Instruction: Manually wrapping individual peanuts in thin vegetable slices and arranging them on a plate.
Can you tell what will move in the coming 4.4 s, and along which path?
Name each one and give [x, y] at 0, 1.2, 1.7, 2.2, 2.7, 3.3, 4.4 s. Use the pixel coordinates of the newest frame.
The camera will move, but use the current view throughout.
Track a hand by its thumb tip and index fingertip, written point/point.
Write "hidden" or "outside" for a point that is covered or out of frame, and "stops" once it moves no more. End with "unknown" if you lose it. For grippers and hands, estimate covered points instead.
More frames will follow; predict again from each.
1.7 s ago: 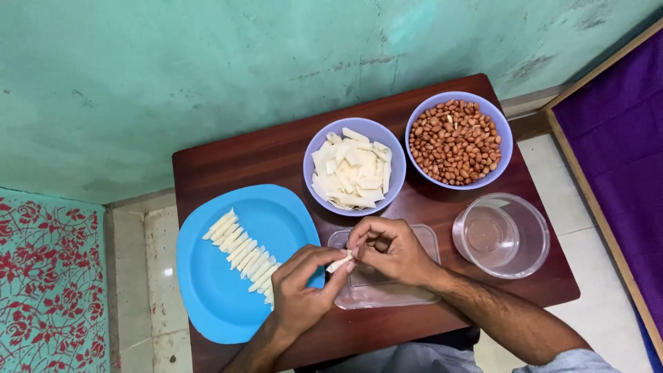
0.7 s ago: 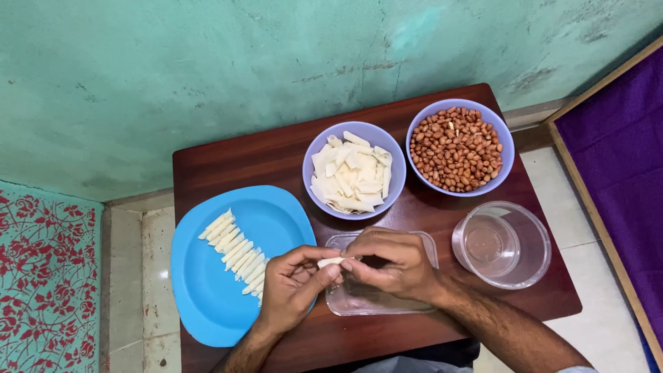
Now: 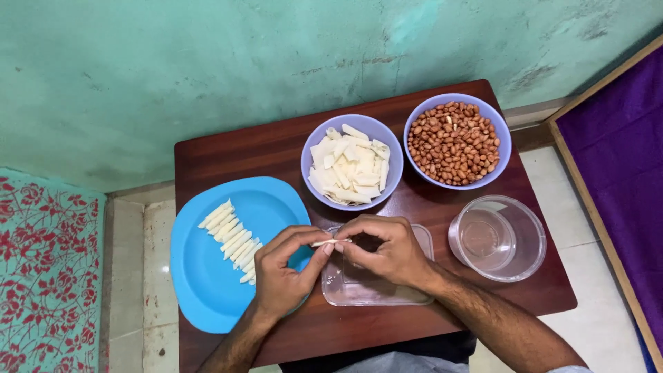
rolled white vegetable slice: [329, 242] [291, 324] [259, 319] [225, 274] [207, 243] [211, 242] hidden
left hand: [330, 250]/[327, 239] [289, 332]/[284, 329] [251, 326]/[252, 324] [215, 283]/[217, 280] [195, 254]/[199, 249] [201, 255]/[205, 249] [277, 197]/[274, 192]
right hand: [344, 250]/[339, 240] [307, 323]/[300, 315] [272, 314]/[269, 312] [239, 266]/[234, 264] [217, 235]/[209, 234] [225, 233]/[219, 236] [326, 172]/[314, 163]

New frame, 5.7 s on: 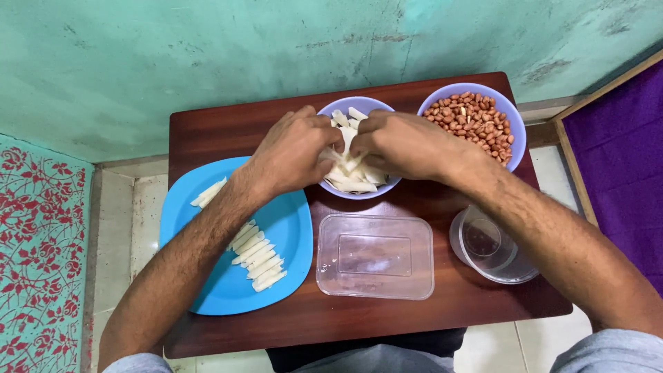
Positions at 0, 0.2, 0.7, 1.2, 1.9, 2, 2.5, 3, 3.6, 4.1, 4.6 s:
flat thin white vegetable slice: [347, 150] [357, 145] [359, 141] [362, 147] [362, 140] [360, 139] [362, 134] [363, 129] [383, 120] [371, 159] [365, 146]
left hand: [328, 164]/[331, 152] [350, 167]/[353, 130] [362, 149]/[353, 144] [362, 145]/[343, 143] [354, 145]/[341, 131] [351, 141]/[336, 124] [343, 133]/[337, 121] [348, 142]/[345, 124] [353, 174]/[342, 172] [341, 167]/[344, 150] [361, 154]/[367, 150]
right hand: [369, 163]/[364, 156] [378, 153]/[372, 141] [372, 152]/[359, 128] [374, 155]/[371, 149] [386, 140]/[382, 126] [387, 139]/[381, 126] [390, 127]/[379, 121] [381, 128]/[373, 117] [401, 114]/[395, 114] [391, 165]/[381, 160] [379, 146]/[369, 141]

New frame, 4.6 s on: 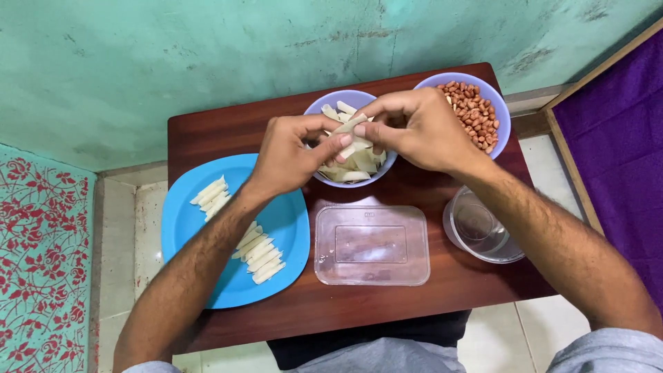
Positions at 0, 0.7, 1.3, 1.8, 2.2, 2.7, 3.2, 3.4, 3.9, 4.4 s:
flat thin white vegetable slice: [351, 133] [354, 207] [342, 213] [349, 221] [338, 226] [342, 226] stops
left hand: [347, 141]/[353, 137] [337, 196]/[347, 181] [339, 220]/[343, 212] [337, 223]/[340, 214] [338, 231]/[337, 223] [339, 231]/[339, 217] stops
right hand: [364, 132]/[355, 128] [383, 202]/[364, 204] [352, 220]/[344, 212] [349, 230]/[346, 212] [351, 238]/[347, 222] [356, 234]/[349, 213] [351, 228]/[348, 212] [352, 230]/[351, 215] stops

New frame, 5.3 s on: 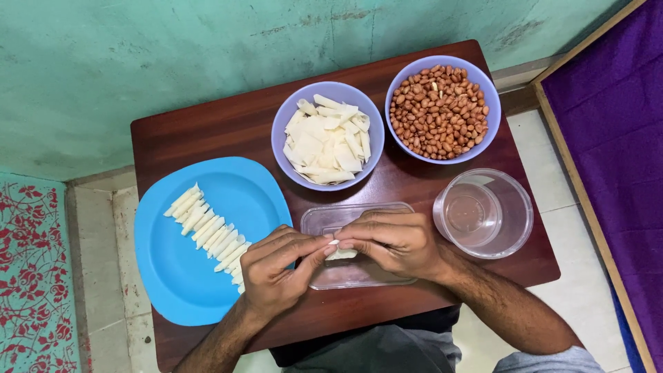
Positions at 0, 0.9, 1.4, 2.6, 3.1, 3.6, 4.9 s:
flat thin white vegetable slice: [340, 251] [332, 225] [334, 216] [335, 220] [337, 229] [339, 235] [334, 241]
left hand: [331, 251]/[329, 242] [308, 232]/[307, 226] [325, 248]/[321, 235] [334, 250]/[328, 241] [338, 256]/[330, 242] [337, 257]/[330, 247] [332, 256]/[323, 252]

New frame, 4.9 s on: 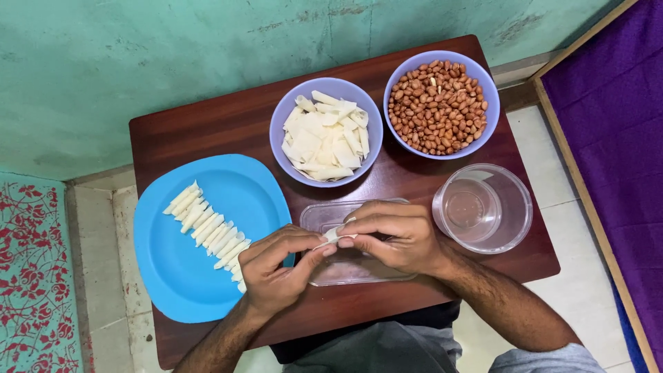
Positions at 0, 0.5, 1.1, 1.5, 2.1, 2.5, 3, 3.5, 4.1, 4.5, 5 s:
flat thin white vegetable slice: [333, 236] [339, 232] [344, 252] [358, 247] [369, 241] [385, 242] stops
left hand: [330, 251]/[321, 247] [325, 245]/[315, 241] [309, 224]/[298, 249] [340, 245]/[345, 245] [360, 256]/[358, 242] [386, 241]/[382, 229] [420, 141]/[426, 99] [418, 121]/[421, 110] [414, 123]/[415, 116] [411, 130]/[410, 122] [459, 141]/[474, 117]
right hand: [349, 243]/[345, 233] [346, 243]/[343, 232] [355, 253]/[347, 229] [376, 249]/[369, 241] [381, 264]/[380, 259] [468, 149]/[461, 129] [443, 133]/[432, 104] [464, 92]/[454, 82] [465, 95]/[458, 91] [478, 91]/[466, 93] [494, 84]/[480, 80]

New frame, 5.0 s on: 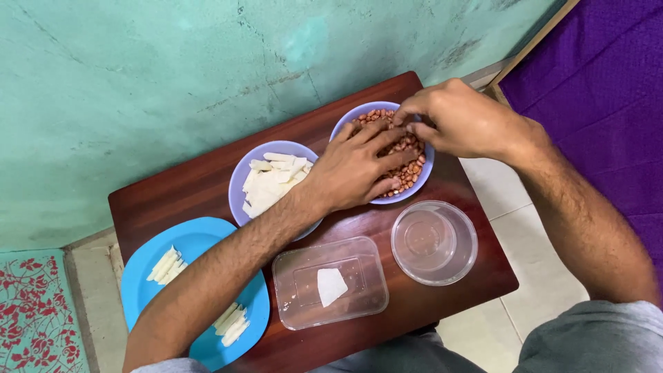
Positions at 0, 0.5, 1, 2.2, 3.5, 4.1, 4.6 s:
left hand: [397, 180]/[408, 155] [370, 177]/[374, 167] [370, 185]/[371, 178] [375, 192]/[371, 177] [375, 190]/[377, 167] [354, 181]/[351, 170] [342, 177]/[341, 165]
right hand: [417, 127]/[404, 124] [421, 164]/[416, 155] [411, 133]/[400, 128] [408, 159]/[408, 157] [415, 178]/[423, 173] [403, 177]/[409, 174] [386, 181]/[376, 177]

